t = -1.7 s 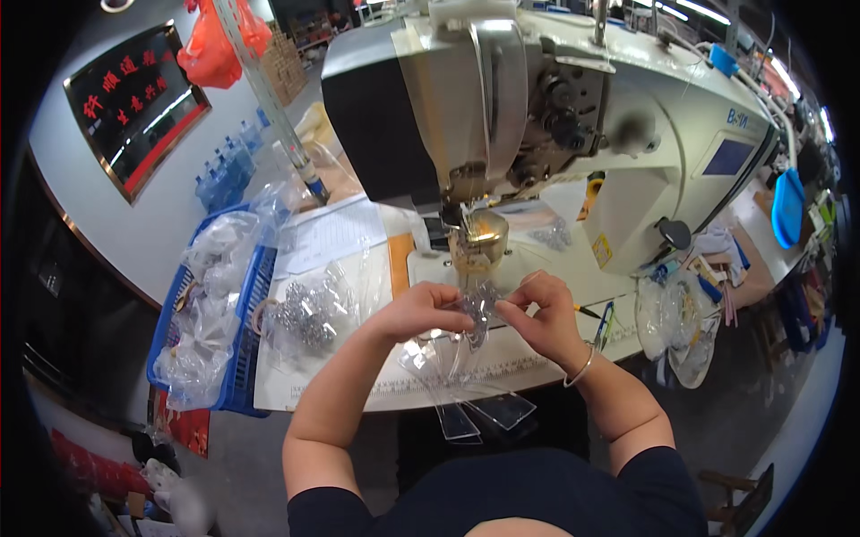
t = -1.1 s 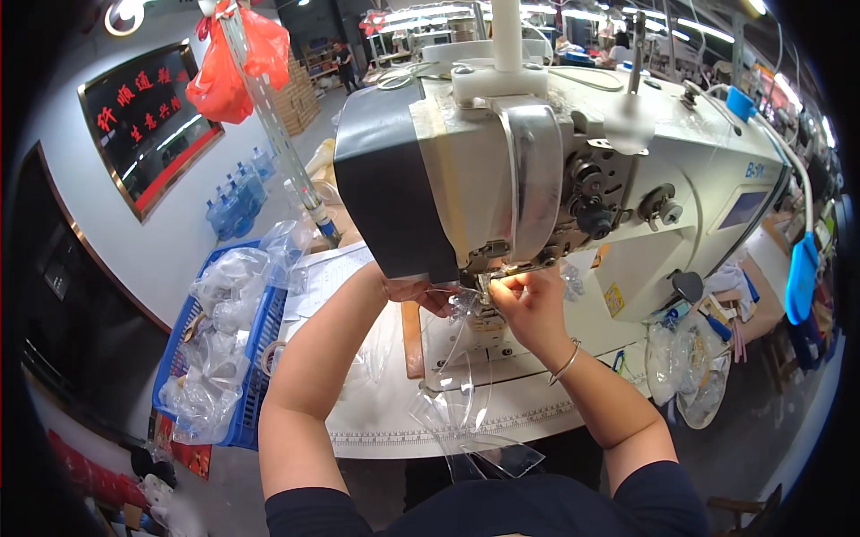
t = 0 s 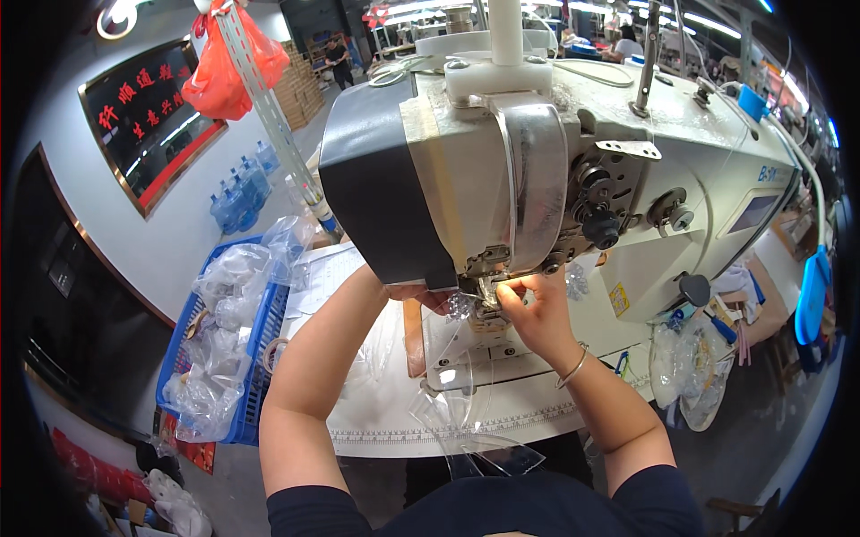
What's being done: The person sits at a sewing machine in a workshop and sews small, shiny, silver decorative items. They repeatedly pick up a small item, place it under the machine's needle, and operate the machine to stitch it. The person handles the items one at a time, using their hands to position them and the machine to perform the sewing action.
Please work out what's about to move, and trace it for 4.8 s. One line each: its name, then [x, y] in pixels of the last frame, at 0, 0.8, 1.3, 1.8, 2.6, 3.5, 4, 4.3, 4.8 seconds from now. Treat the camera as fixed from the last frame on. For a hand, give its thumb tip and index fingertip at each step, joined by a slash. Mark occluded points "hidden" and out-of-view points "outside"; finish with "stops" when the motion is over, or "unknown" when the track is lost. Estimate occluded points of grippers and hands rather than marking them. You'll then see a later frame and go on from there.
silver rhinestone bow on clear plastic strap: [464, 305] [428, 412] [458, 429] [461, 422] [468, 433] [474, 455] [476, 455] [452, 425] [448, 421]
small thread snips: [622, 362] [622, 362] [635, 359] [648, 356] [480, 412] [484, 444] [484, 446] [494, 434] [508, 417]
left hand: [461, 251]/[475, 233] [423, 435]/[423, 402] [454, 441]/[450, 414] [459, 433]/[452, 408] [464, 439]/[463, 417] [448, 457]/[455, 455] [454, 457]/[460, 452] [440, 434]/[443, 413] [453, 444]/[440, 402]
right hand: [502, 293]/[503, 292] [626, 348]/[617, 338] [616, 350]/[604, 334] [643, 369]/[642, 354] [496, 418]/[499, 402] [503, 446]/[502, 433] [502, 445]/[500, 434] [537, 385]/[531, 382] [479, 438]/[477, 433]

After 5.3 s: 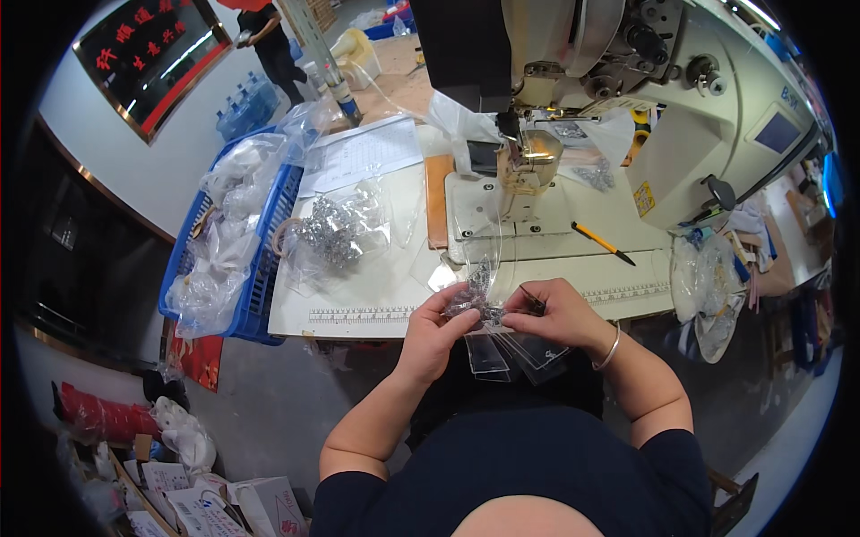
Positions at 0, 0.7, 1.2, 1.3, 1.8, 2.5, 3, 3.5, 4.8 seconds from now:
silver rhinestone bow on clear plastic strap: [476, 303] [486, 300] [529, 240] [528, 236] [490, 273] [501, 282] [506, 282] [504, 280] [496, 283]
small thread snips: [532, 301] [517, 291] [595, 246] [588, 251] [620, 279] [558, 260] [560, 254] [555, 252] [549, 256]
left hand: [473, 313]/[472, 285] [497, 317]/[492, 275] [498, 274]/[505, 240] [535, 304]/[527, 255] [492, 263]/[496, 256] [504, 290]/[499, 289] [486, 285]/[493, 247] [485, 281]/[488, 250] [471, 275]/[484, 262]
right hand: [508, 323]/[512, 315] [521, 297]/[509, 283] [553, 244]/[556, 250] [550, 242]/[551, 251] [609, 254]/[598, 251] [521, 280]/[519, 267] [524, 269]/[522, 262] [521, 267]/[521, 257] [516, 271]/[516, 262]

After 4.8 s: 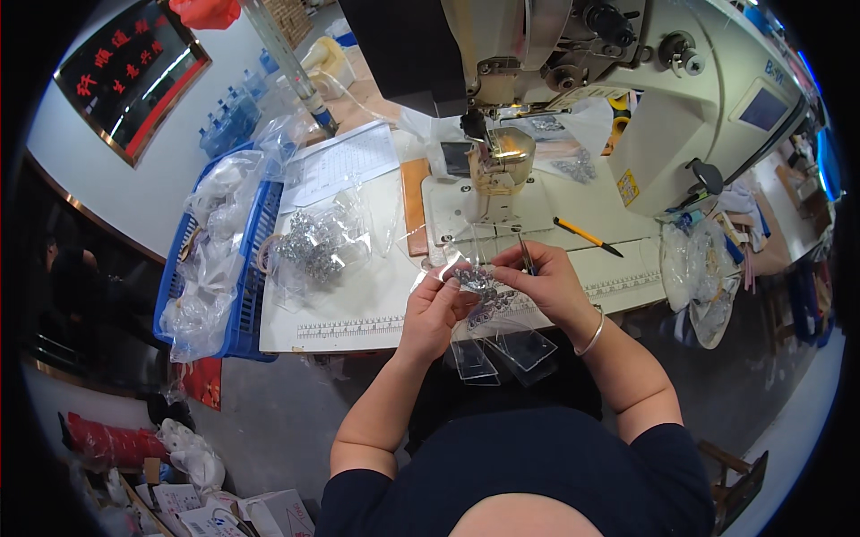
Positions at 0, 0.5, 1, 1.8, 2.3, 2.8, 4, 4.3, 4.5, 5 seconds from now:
silver rhinestone bow on clear plastic strap: [477, 287] [475, 285] [481, 291] [464, 282] [477, 286] [470, 285] [498, 275] [482, 280] [477, 278] [486, 300]
small thread snips: [527, 258] [525, 257] [523, 264] [557, 253] [588, 256] stops
left hand: [451, 281]/[464, 266] [455, 280]/[464, 265] [479, 290]/[469, 266] [472, 281]/[460, 248] [473, 307]/[478, 260] [469, 300]/[472, 255] [385, 337]/[465, 274] [482, 295]/[471, 269] [477, 289]/[470, 275] [475, 315]/[465, 267]
right hand: [496, 275]/[495, 264] [497, 274]/[497, 267] [494, 277]/[495, 269] [529, 262]/[535, 238] [503, 297]/[504, 260] [498, 289]/[497, 263] [520, 276]/[528, 271] [503, 283]/[512, 275] [500, 278]/[506, 274] [511, 283]/[509, 278]

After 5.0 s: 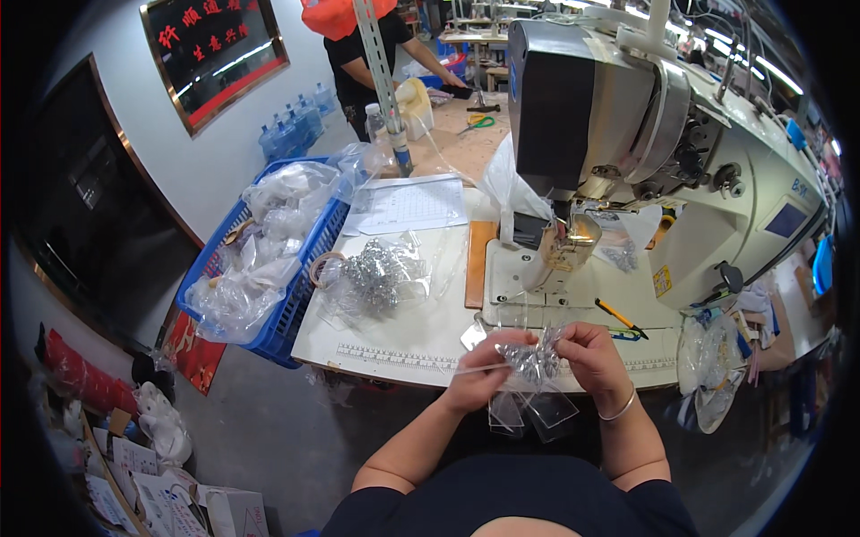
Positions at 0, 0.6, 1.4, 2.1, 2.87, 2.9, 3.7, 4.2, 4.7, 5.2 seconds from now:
silver rhinestone bow on clear plastic strap: [532, 357] [527, 353] [524, 355] [527, 351] [504, 347] [505, 349] [504, 344] [514, 346] stops
left hand: [519, 369]/[519, 325] [514, 357]/[524, 334] [515, 359]/[518, 338] [499, 344]/[499, 317] [493, 355]/[499, 323] [493, 356]/[499, 325] [484, 350]/[488, 323] [477, 344]/[502, 320] stops
right hand: [557, 346]/[556, 341] [553, 343]/[559, 338] [545, 349]/[544, 349] [549, 350]/[551, 348] [534, 357]/[534, 335] [535, 359]/[535, 337] [557, 328]/[545, 310] [541, 339]/[551, 334] stops

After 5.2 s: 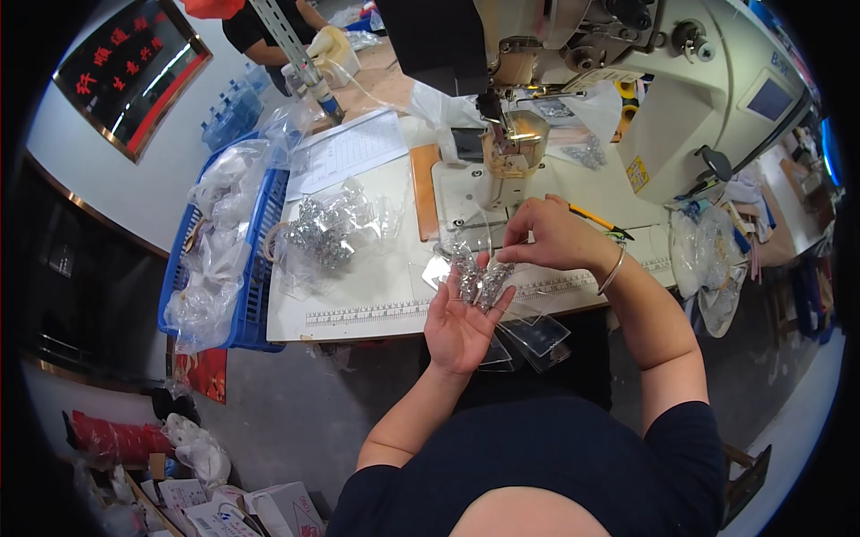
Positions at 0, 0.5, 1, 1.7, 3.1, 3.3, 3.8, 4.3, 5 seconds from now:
silver rhinestone bow on clear plastic strap: [478, 278] [484, 276] [483, 278] [492, 283] [496, 278] [494, 273] [500, 281] [496, 297] [516, 348]
left hand: [443, 283]/[464, 253] [479, 286]/[465, 254] [482, 287]/[475, 254] [494, 291]/[488, 255] [494, 287]/[490, 260] [495, 281]/[486, 248] [496, 280]/[496, 262] [488, 295]/[499, 263] [507, 341]/[533, 313]
right hand: [505, 263]/[518, 254] [513, 270]/[521, 260] [511, 265]/[516, 238] [498, 279]/[494, 262] [494, 270]/[496, 253] [497, 268]/[502, 256] [509, 272]/[530, 205] [501, 259]/[485, 228] [546, 342]/[528, 329]

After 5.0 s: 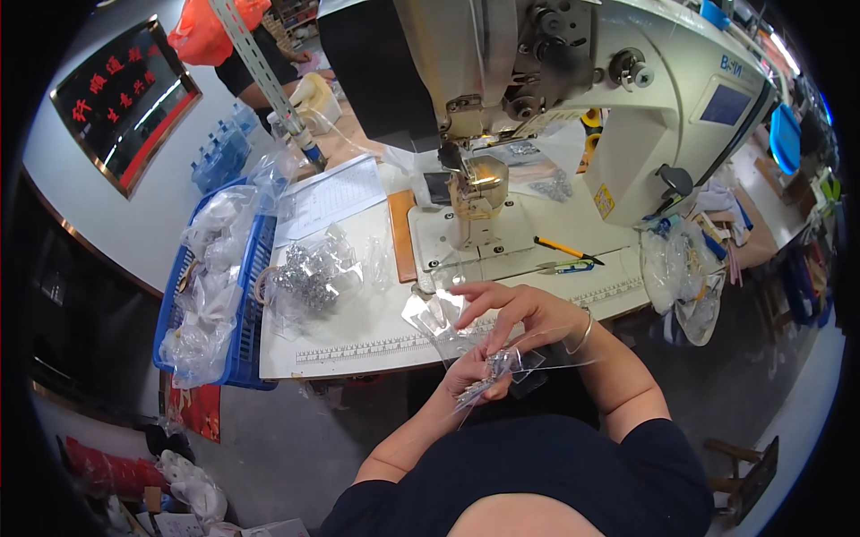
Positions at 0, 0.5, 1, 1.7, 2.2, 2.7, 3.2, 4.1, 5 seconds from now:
silver rhinestone bow on clear plastic strap: [489, 376] [489, 382] [499, 283] [479, 198] [460, 186] [457, 194] [461, 195] [441, 297] [439, 325]
small thread snips: [572, 268] [572, 268] [572, 268] [572, 268] [572, 268] [572, 268] [572, 268] [572, 268] [456, 310]
left hand: [482, 370]/[506, 343] [489, 376]/[518, 337] [495, 311]/[486, 254] [452, 191]/[453, 189] [438, 174]/[444, 172] [437, 178]/[444, 170] [440, 173]/[447, 161] [414, 284]/[421, 271] [424, 314]/[428, 301]
right hand: [515, 368]/[496, 357] [506, 365]/[510, 357] [518, 277]/[533, 272] [493, 187]/[502, 196] [482, 169]/[488, 175] [483, 173]/[493, 184] [479, 171]/[490, 189] [546, 271]/[541, 242] [478, 317]/[469, 297]

